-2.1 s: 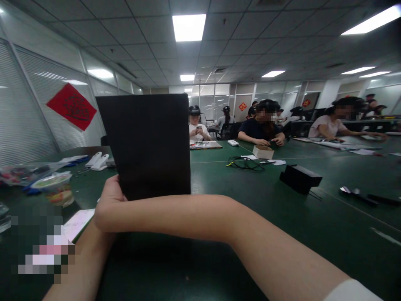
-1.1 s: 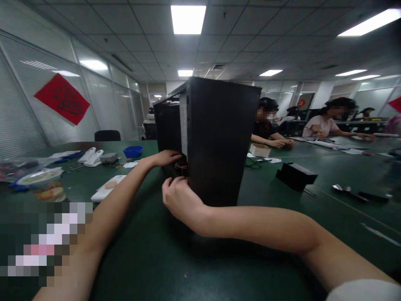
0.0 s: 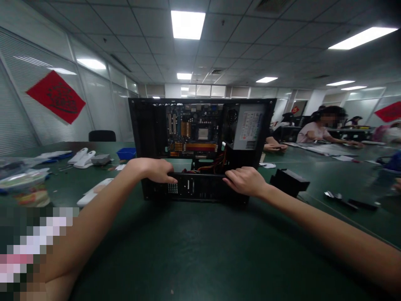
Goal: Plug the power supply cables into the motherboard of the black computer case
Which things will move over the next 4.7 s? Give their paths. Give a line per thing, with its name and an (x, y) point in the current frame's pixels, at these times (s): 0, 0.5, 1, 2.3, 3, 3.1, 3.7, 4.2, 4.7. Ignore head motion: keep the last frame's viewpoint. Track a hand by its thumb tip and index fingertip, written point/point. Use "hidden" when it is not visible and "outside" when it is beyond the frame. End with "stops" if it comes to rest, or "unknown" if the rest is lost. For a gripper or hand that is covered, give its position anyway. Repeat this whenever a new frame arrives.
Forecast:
multicolored power cable bundle: (210, 166) (210, 166) hidden (222, 152) (227, 156) (227, 155) (230, 161) (227, 161) (221, 160)
left hand: (178, 184)/(172, 178) (187, 185)/(177, 183) (193, 166)/(192, 163) (218, 159)/(242, 138) (222, 159)/(235, 136) (223, 159)/(236, 136) (230, 177)/(243, 144) (220, 170)/(233, 143) (213, 164)/(220, 141)
right hand: (224, 179)/(230, 179) (224, 182)/(230, 181) (184, 180)/(187, 179) (224, 172)/(230, 175) (225, 166)/(233, 163) (226, 166)/(234, 162) (233, 167)/(225, 165) (222, 158)/(212, 152) (214, 153)/(198, 129)

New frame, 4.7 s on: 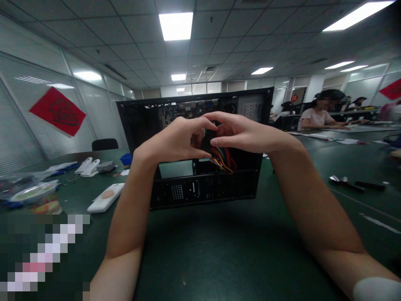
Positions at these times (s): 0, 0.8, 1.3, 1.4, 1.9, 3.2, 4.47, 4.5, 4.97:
multicolored power cable bundle: (219, 153) (224, 157) (225, 157) (225, 156) (221, 137) (201, 161) stops
left hand: (211, 157)/(216, 134) (211, 154)/(216, 132) (213, 156)/(217, 133) (212, 154)/(216, 132) (208, 123)/(211, 117) (196, 155)/(198, 154) (195, 158)/(195, 157) stops
right hand: (211, 146)/(194, 125) (215, 153)/(193, 132) (213, 152)/(193, 133) (212, 151)/(193, 133) (207, 117)/(205, 109) (207, 158)/(206, 157) (206, 159)/(202, 158) (205, 159)/(201, 158) (203, 158)/(201, 155)

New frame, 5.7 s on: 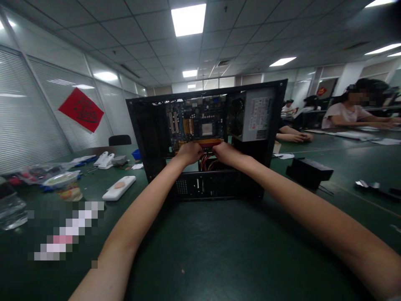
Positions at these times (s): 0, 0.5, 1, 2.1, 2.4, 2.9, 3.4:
left hand: (202, 154)/(202, 155) (202, 154)/(202, 155) (202, 154)/(202, 155) (202, 153)/(204, 153) (201, 158)/(197, 161) (203, 166)/(191, 174) (206, 172)/(192, 177)

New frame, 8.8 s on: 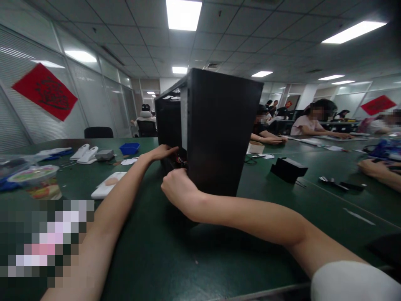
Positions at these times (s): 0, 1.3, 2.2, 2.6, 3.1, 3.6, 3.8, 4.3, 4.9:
black computer case: (204, 144) (213, 139) (219, 136) stops
multicolored power cable bundle: (179, 160) (179, 160) (201, 156) (218, 137) (218, 132) (225, 143) stops
left hand: (179, 149)/(172, 158) (188, 173)/(186, 170) (199, 158)/(200, 145) (215, 155)/(228, 121) (213, 137)/(224, 119) (216, 140)/(225, 121) (217, 140)/(225, 122) (221, 139)/(225, 117) (222, 140)/(225, 121)
right hand: (171, 185)/(174, 187) (227, 164)/(237, 164) (203, 150)/(203, 152) (220, 127)/(224, 135) (221, 125)/(227, 137) (216, 134)/(221, 140) (215, 132)/(218, 140) (216, 130)/(223, 138) (214, 134)/(215, 139)

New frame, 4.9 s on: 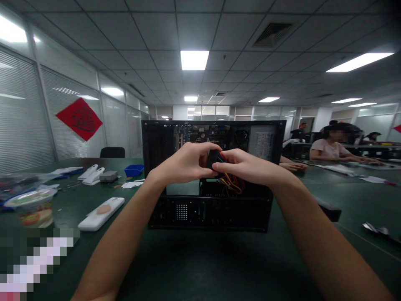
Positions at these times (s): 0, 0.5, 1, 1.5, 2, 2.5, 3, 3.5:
multicolored power cable bundle: (227, 177) (229, 177) (230, 179) (230, 178) (230, 178) (230, 176) (228, 163) (216, 163)
left hand: (219, 175)/(224, 153) (221, 174)/(227, 151) (220, 175)/(226, 155) (222, 176)/(230, 155) (223, 177)/(230, 158) (221, 170)/(229, 147) (217, 149)/(218, 144) (207, 152)/(210, 149)
right hand: (209, 169)/(213, 172) (212, 168)/(218, 172) (216, 171)/(218, 174) (217, 171)/(219, 172) (216, 172)/(218, 173) (216, 169)/(218, 169) (218, 143)/(219, 149) (219, 152)/(210, 144)

